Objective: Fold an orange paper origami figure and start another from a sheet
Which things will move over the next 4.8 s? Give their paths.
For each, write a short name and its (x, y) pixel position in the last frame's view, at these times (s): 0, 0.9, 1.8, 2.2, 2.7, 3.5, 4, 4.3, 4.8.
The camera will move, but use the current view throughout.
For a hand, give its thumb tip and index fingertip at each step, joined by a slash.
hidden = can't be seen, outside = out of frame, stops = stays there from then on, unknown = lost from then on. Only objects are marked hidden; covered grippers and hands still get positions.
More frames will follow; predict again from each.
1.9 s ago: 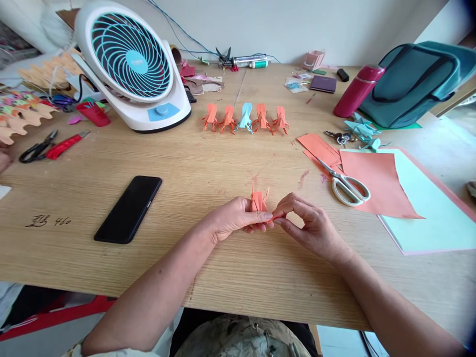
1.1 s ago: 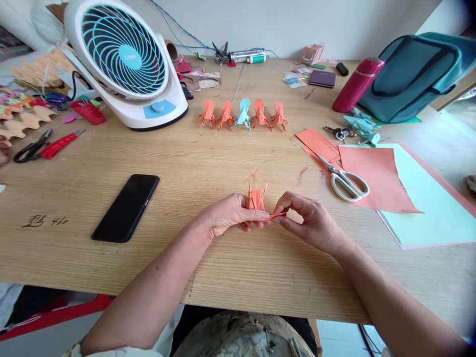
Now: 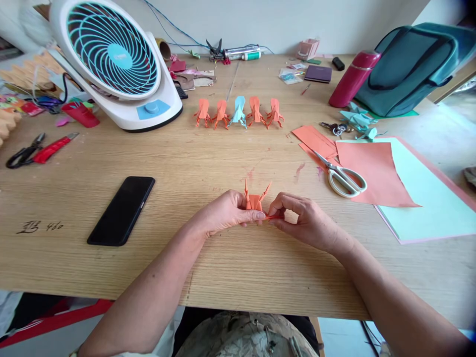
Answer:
orange origami figure: (256, 204) (256, 201) (256, 203) (256, 202) (256, 201) (257, 201) (257, 201) (258, 194) (265, 197)
left hand: (272, 219)/(263, 221) (272, 204)/(263, 221) (270, 205)/(264, 225) (273, 213)/(265, 224) (272, 211)/(268, 223) (274, 212)/(267, 222) (275, 210)/(267, 221) (268, 192)/(261, 189) (270, 201)/(274, 205)
right hand: (275, 220)/(275, 221) (272, 218)/(271, 221) (272, 219)/(271, 221) (273, 218)/(269, 221) (273, 218)/(268, 219) (272, 215)/(268, 217) (268, 216)/(270, 218) (273, 204)/(276, 210) (277, 201)/(278, 208)

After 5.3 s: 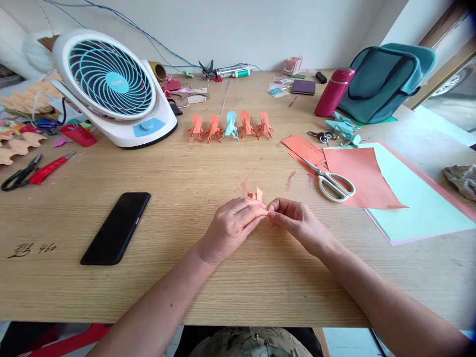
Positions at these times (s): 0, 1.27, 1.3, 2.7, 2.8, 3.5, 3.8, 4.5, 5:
orange origami figure: (257, 200) (265, 218) (265, 218) (264, 224) (265, 224) (258, 224) stops
left hand: (263, 215)/(271, 217) (266, 223)/(268, 224) (266, 224)/(267, 225) (268, 228)/(269, 227) (268, 227)/(270, 226) (267, 225)/(268, 226) (267, 223)/(266, 225) (265, 218)/(263, 220) (268, 226)/(263, 225)
right hand: (265, 215)/(269, 220) (267, 223)/(272, 232) (267, 223)/(272, 232) (268, 227)/(269, 233) (268, 225)/(271, 233) (265, 223)/(267, 229) (264, 221)/(265, 227) (263, 220)/(265, 225) (265, 221)/(267, 229)

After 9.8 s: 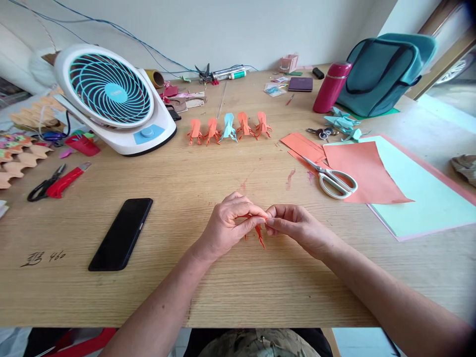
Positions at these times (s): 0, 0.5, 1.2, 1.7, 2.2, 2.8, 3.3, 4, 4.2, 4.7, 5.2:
right hand: (264, 220)/(265, 229) (263, 224)/(266, 232) (261, 224)/(264, 231) (263, 218)/(266, 226) (265, 217)/(268, 225) (269, 215)/(269, 219) (267, 217)/(265, 217) (270, 218)/(268, 222) stops

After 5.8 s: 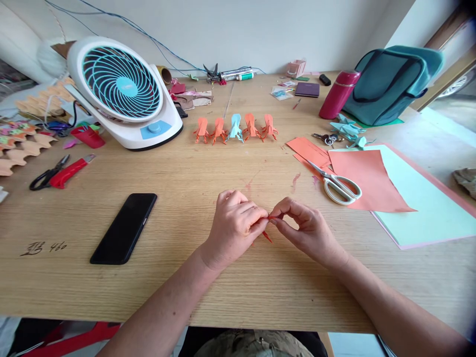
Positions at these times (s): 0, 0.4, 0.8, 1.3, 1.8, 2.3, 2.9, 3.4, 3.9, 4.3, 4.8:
right hand: (274, 219)/(272, 220) (275, 217)/(275, 221) (273, 220)/(274, 221) (276, 218)/(276, 219) (277, 218)/(275, 216) (279, 220)/(275, 218) (274, 217)/(274, 215) (272, 219)/(271, 209) (273, 217)/(273, 205) (274, 216)/(275, 207) (275, 216)/(273, 212)

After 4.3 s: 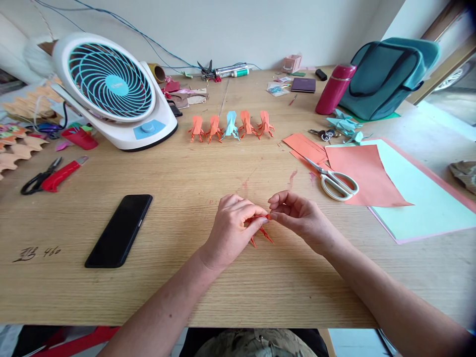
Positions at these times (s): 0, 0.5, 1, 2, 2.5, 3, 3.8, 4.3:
orange origami figure: (259, 226) (258, 224) (257, 225) (258, 229) (263, 219) (263, 220) (266, 211) (267, 214)
left hand: (268, 217)/(266, 220) (266, 216)/(267, 217) (264, 216)/(263, 221) (267, 218)/(260, 227) (259, 211)/(265, 215) (261, 211)/(265, 218) (261, 207)/(265, 207) (265, 210)/(266, 206)
right hand: (270, 214)/(271, 205) (271, 214)/(270, 210) (275, 214)/(269, 210) (268, 218)/(270, 224) (276, 204)/(276, 208) (269, 212)/(273, 216) (274, 209)/(274, 202) (266, 216)/(268, 211)

